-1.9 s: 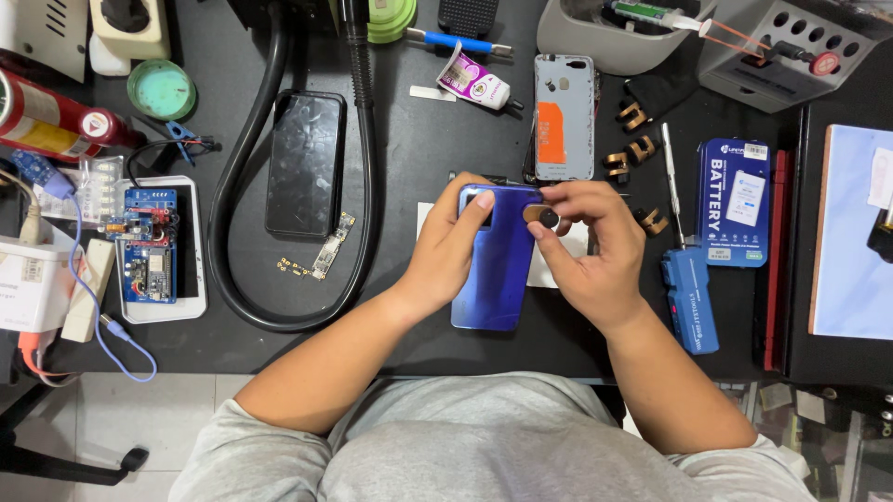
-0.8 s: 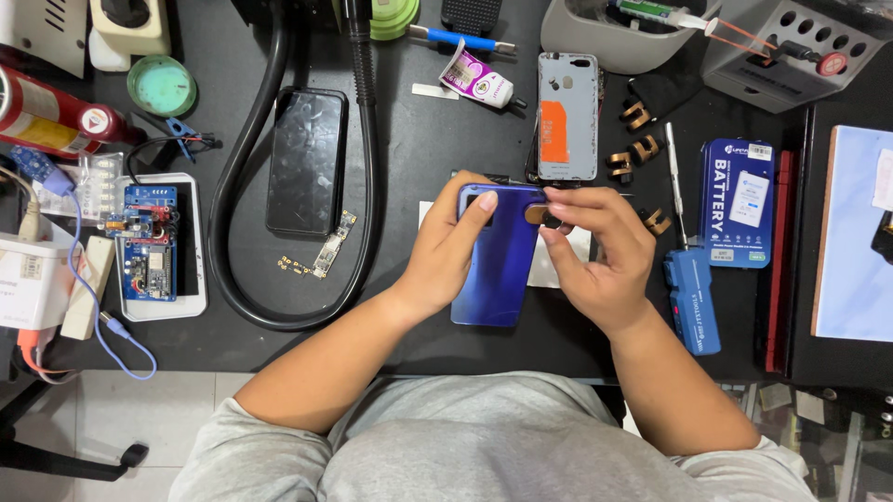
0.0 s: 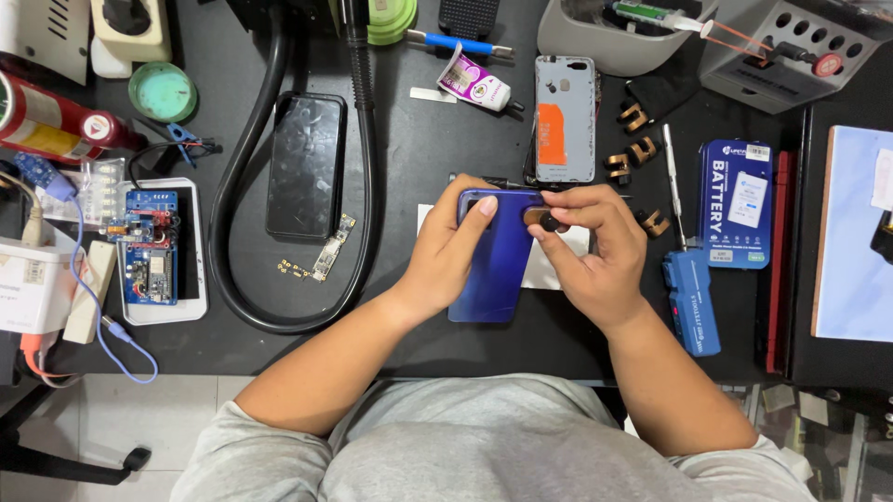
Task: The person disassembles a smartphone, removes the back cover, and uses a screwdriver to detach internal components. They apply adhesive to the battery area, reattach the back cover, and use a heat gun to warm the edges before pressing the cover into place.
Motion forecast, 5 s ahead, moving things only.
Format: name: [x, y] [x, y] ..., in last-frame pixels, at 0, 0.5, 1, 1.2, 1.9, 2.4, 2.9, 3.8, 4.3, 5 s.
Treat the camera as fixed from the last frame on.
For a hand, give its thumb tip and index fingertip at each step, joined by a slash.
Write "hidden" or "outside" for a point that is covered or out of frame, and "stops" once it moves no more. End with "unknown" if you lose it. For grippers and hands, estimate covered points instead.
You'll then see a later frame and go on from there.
blue smartphone: [493, 255] [494, 258] [463, 215] [484, 187] [477, 181] [474, 181] [477, 190] [480, 180] [489, 186] [489, 185]
copper clamp with black knob: [541, 219] [542, 220] [469, 154] [514, 121] [511, 116] [504, 108] [517, 119] [513, 109] [526, 115] [528, 118]
copper clamp with black knob: [653, 222] [653, 222] [653, 222] [653, 222] [645, 223] [641, 224] [655, 218] [583, 234] [579, 228] [548, 248]
left hand: [489, 203]/[498, 204] [489, 203]/[498, 206] [414, 167]/[450, 154] [489, 201]/[496, 172] [503, 212]/[496, 181] [484, 210]/[477, 155] [482, 223]/[485, 160] [504, 217]/[481, 149] [504, 219]/[488, 153] [509, 220]/[487, 160]
right hand: [534, 228]/[557, 214] [531, 225]/[557, 215] [507, 264]/[493, 267] [525, 244]/[498, 240] [588, 223]/[589, 215] [637, 234]/[654, 217] [639, 223]/[656, 210] [582, 247]/[582, 221] [575, 245]/[582, 208] [556, 257]/[556, 234]

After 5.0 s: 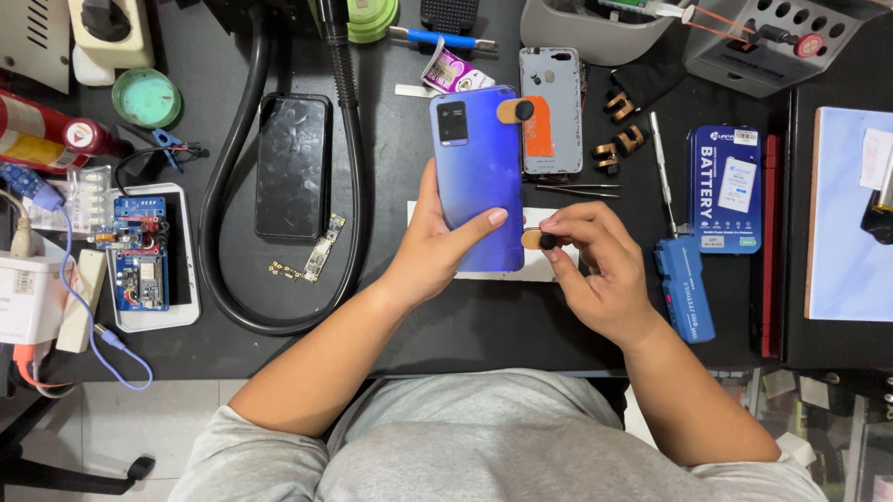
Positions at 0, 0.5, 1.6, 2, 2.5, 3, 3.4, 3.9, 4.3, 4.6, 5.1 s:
blue smartphone: [479, 180] [489, 186] [488, 189] [488, 188] [450, 161] [519, 192] [540, 240] [512, 251] [482, 239] [484, 249] [487, 253]
copper clamp with black knob: [515, 112] [531, 124] [531, 128] [532, 128] [468, 86] [443, 153] [456, 226] [470, 311] [453, 309] [441, 311] [439, 312]
copper clamp with black knob: [539, 240] [537, 250] [522, 253] [525, 252] [576, 238] hidden hidden hidden [569, 202] [549, 202] [549, 217]
left hand: [500, 214]/[476, 155] [505, 221]/[484, 164] [506, 223]/[482, 168] [507, 223]/[482, 166] [482, 198]/[446, 143] [396, 176]/[485, 167] [515, 248]/[538, 222] [496, 220]/[516, 200] [491, 205]/[504, 186] [499, 213]/[513, 190] [504, 220]/[520, 192]
right hand: [549, 250]/[547, 227] [550, 254]/[547, 236] [538, 258]/[530, 238] [536, 263]/[524, 239] [579, 229]/[567, 224] [603, 189]/[598, 188] [585, 183]/[583, 187] [554, 202]/[546, 207] [568, 212]/[553, 173] [545, 218]/[552, 186] [548, 221]/[557, 203]

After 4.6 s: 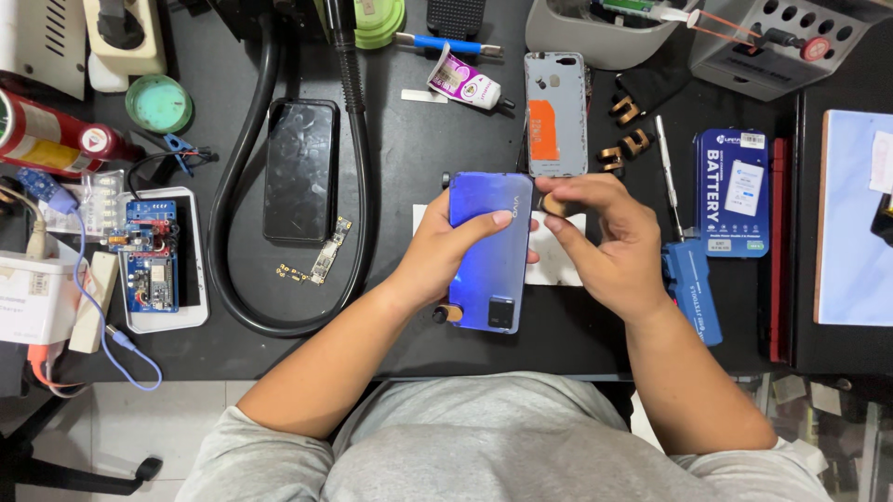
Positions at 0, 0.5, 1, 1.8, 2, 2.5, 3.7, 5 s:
copper clamp with black knob: [554, 205] [554, 220] [563, 221] [542, 227] [542, 225] [543, 224] [543, 223] [547, 237]
left hand: [504, 216]/[519, 194] [510, 223]/[525, 196] [514, 231]/[525, 202] [514, 234]/[521, 202] [514, 230]/[521, 199] [517, 229]/[523, 200] [517, 229]/[523, 202] [463, 193]/[526, 179]
right hand: [550, 221]/[558, 190] [553, 225]/[562, 206] [565, 227]/[573, 203] [559, 231]/[558, 213] [559, 236]/[556, 212] [552, 234]/[558, 213] [541, 236]/[554, 213] [537, 247]/[559, 226]

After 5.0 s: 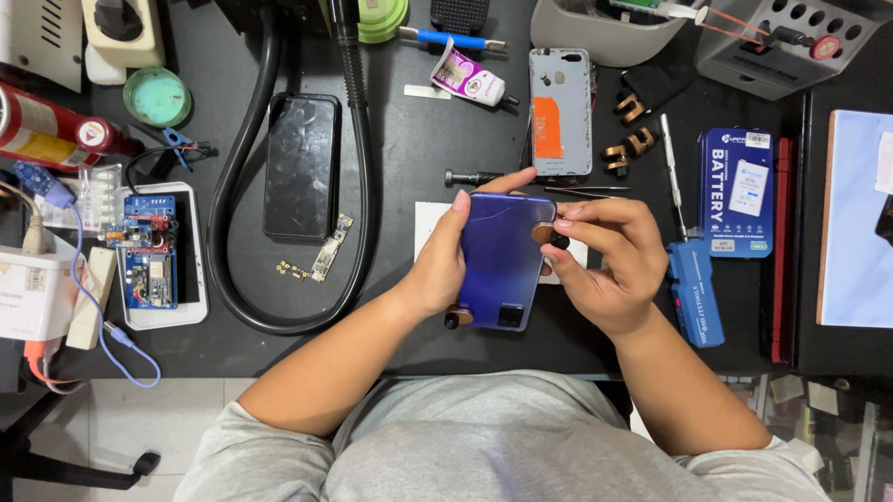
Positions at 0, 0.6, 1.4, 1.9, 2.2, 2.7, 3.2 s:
blue smartphone: [504, 262] [493, 265] [456, 208] [479, 206] [494, 207] [508, 212] [494, 198]
copper clamp with black knob: [458, 318] [451, 321] [450, 287] [512, 292] [543, 285] [577, 277] [529, 273]
copper clamp with black knob: [550, 236] [528, 227] [452, 141] [479, 135] [478, 137] [473, 149] [484, 130]
left hand: [465, 190]/[529, 177] [449, 179]/[505, 181] [385, 160]/[429, 126] [392, 163]/[441, 116] [415, 175]/[450, 126] [482, 220]/[454, 133] [421, 169]/[440, 103]
right hand: [540, 245]/[562, 225] [529, 250]/[563, 207] [524, 271]/[489, 277] [570, 243]/[524, 260] [586, 231]/[544, 259] [579, 224]/[566, 259] [582, 220]/[531, 230]

